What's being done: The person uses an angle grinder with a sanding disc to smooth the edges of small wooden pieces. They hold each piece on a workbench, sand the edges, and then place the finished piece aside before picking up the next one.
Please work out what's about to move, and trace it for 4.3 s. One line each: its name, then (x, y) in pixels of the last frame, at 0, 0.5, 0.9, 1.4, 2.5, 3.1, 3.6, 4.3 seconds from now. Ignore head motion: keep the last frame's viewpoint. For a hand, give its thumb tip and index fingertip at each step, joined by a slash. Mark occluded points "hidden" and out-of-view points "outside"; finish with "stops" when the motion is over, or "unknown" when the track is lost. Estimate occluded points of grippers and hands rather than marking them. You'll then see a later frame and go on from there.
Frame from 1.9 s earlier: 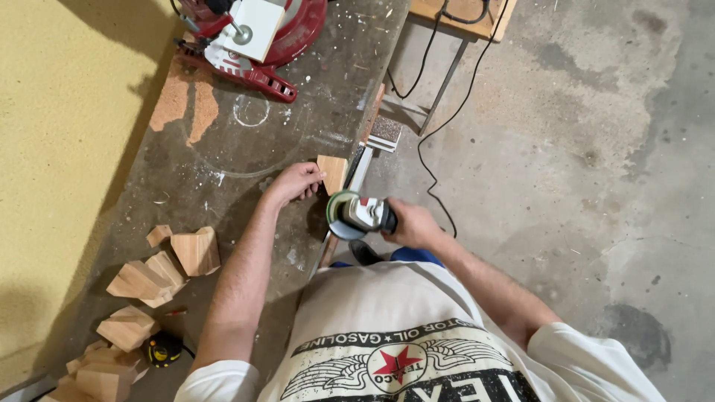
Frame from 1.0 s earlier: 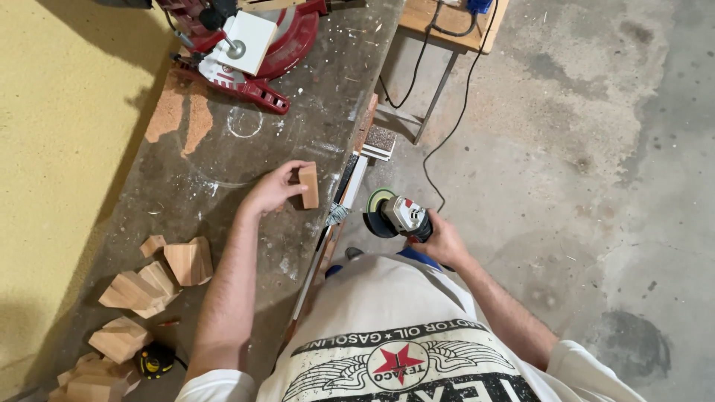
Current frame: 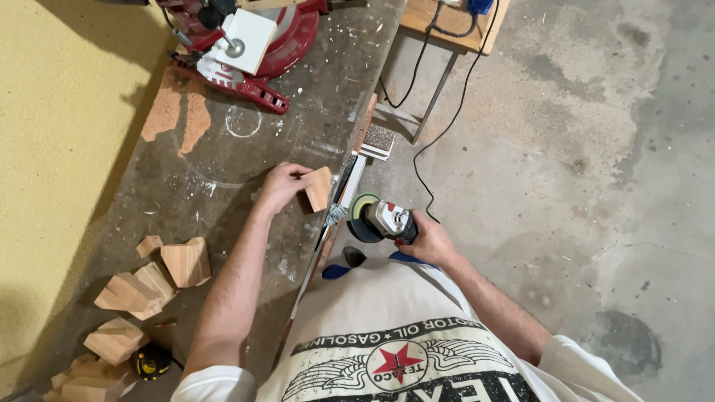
angle grinder: (387, 220) (362, 214) (363, 241) (367, 202) (385, 224) (371, 223) (369, 189) (367, 203)
right hand: (395, 248)/(403, 217) (378, 240)/(385, 209) (376, 261)/(378, 229) (364, 230)/(374, 206) (390, 254)/(400, 222) (381, 249)/(389, 218) (381, 221)/(388, 191) (368, 229)/(377, 206)

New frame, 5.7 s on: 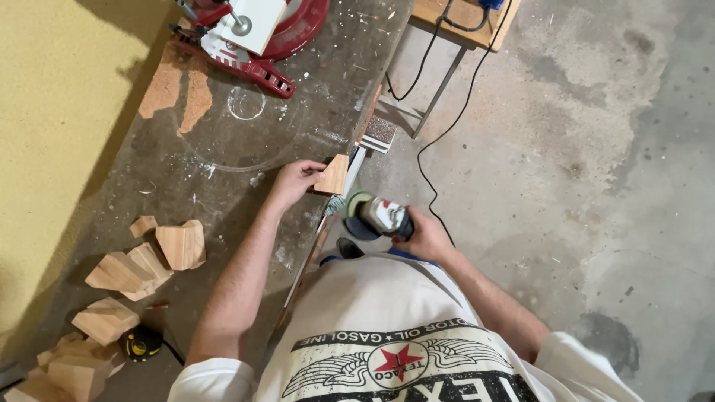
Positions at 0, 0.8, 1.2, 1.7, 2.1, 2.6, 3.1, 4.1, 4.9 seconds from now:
angle grinder: (383, 218) (386, 177) (364, 186) (359, 184) (380, 187) (406, 201) (367, 216) (363, 217) (369, 200)
small angled wooden block: (333, 175) (204, 234) (169, 231) (167, 240) stops
small angled wooden block: (104, 319) (104, 319) (104, 319) (103, 312) (118, 217) (321, 159) (334, 170) stops
left hand: (322, 178)/(323, 165) (229, 238)/(195, 234) (186, 231)/(159, 231) (126, 299)/(79, 330) (179, 228)/(138, 227) (315, 167)/(316, 156) (324, 171)/(323, 164) stops
right hand: (394, 244)/(403, 214) (390, 212)/(398, 184) (368, 221)/(374, 191) (363, 221)/(366, 192) (377, 217)/(388, 188) (399, 232)/(419, 209) (372, 246)/(383, 216) (359, 239)/(372, 216) (374, 229)/(386, 202)

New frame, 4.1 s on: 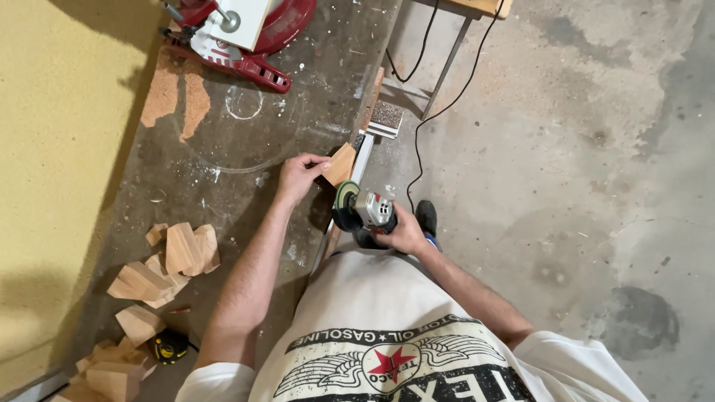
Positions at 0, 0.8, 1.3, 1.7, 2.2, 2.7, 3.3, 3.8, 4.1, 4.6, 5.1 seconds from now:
angle grinder: (372, 211) (376, 194) (375, 219) (418, 200) (400, 205) (364, 211) (365, 228) (369, 187) (363, 228) (368, 181) (394, 208)
small angled wooden block: (338, 164) (339, 163) (338, 167) (338, 168) (331, 167) (333, 169) (334, 171) (332, 170) (335, 171) (330, 169) (325, 170)
left hand: (330, 167)/(328, 159) (329, 167)/(328, 159) (328, 168)/(329, 157) (342, 193)/(332, 163) (331, 155)/(325, 149) (324, 158)/(322, 152) (324, 157)/(323, 152) (325, 157)/(324, 153) (325, 157)/(324, 153) (324, 157)/(323, 153) (314, 169)/(312, 146)
right hand: (370, 233)/(382, 209) (384, 223)/(394, 194) (390, 245)/(396, 212) (416, 233)/(432, 208) (403, 238)/(416, 209) (378, 236)/(384, 204) (372, 252)/(376, 216) (364, 215)/(378, 190) (368, 251)/(375, 218) (379, 214)/(388, 184) (398, 240)/(411, 208)

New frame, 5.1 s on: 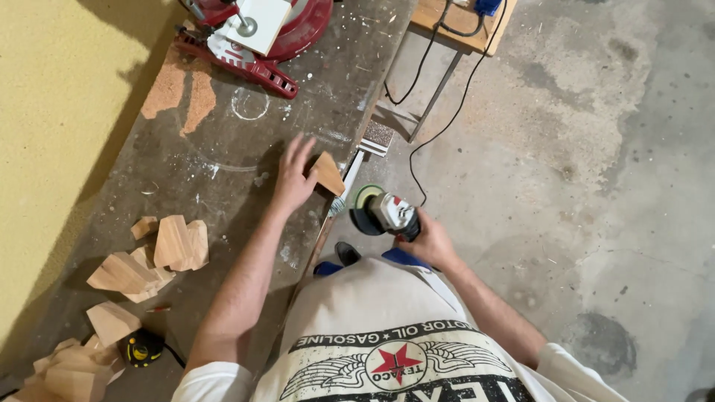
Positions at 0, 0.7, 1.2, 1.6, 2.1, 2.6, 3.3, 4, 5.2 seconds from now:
angle grinder: (391, 213) (370, 219) (370, 206) (369, 231) (368, 219) (370, 206) (406, 207) (381, 208) (371, 184)
small angled wooden block: (327, 173) (331, 184) (332, 184) (332, 184) (333, 183) (332, 184) (337, 187) (335, 171) (333, 169)
left hand: (316, 172)/(317, 149) (327, 181)/(324, 174) (327, 182)/(324, 175) (327, 182)/(323, 176) (327, 182)/(323, 176) (327, 183)/(324, 175) (338, 209)/(334, 184) (327, 162)/(324, 148) (328, 161)/(324, 151)
right hand: (394, 244)/(407, 215) (382, 246)/(389, 214) (382, 234)/(389, 205) (373, 253)/(379, 223) (370, 243)/(379, 217) (380, 235)/(388, 203) (405, 237)/(421, 214) (390, 237)/(399, 207) (367, 212)/(380, 191)

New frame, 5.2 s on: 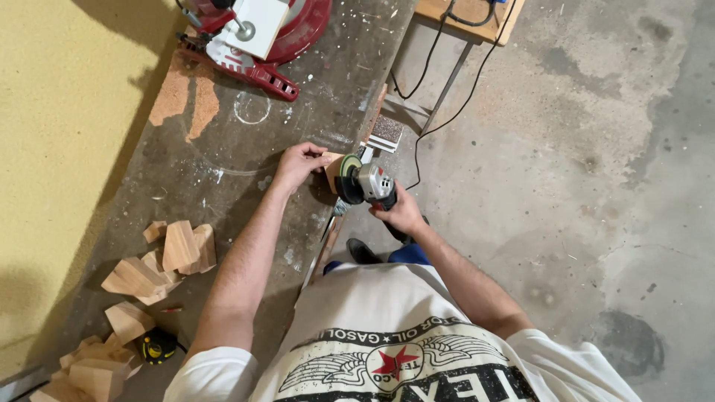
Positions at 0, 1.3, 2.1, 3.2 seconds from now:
angle grinder: (373, 184) (429, 180) (389, 177) (397, 189)
small angled wooden block: (334, 170) (327, 182) (168, 277) (148, 281)
small angled wooden block: (128, 320) (128, 320) (128, 320) (95, 299)
left hand: (330, 161)/(326, 151) (340, 188)/(317, 155) (210, 259)/(159, 247) (104, 327)/(87, 337)
right hand: (369, 213)/(383, 191) (409, 201)/(427, 191) (382, 206)/(391, 192) (385, 215)/(396, 204)

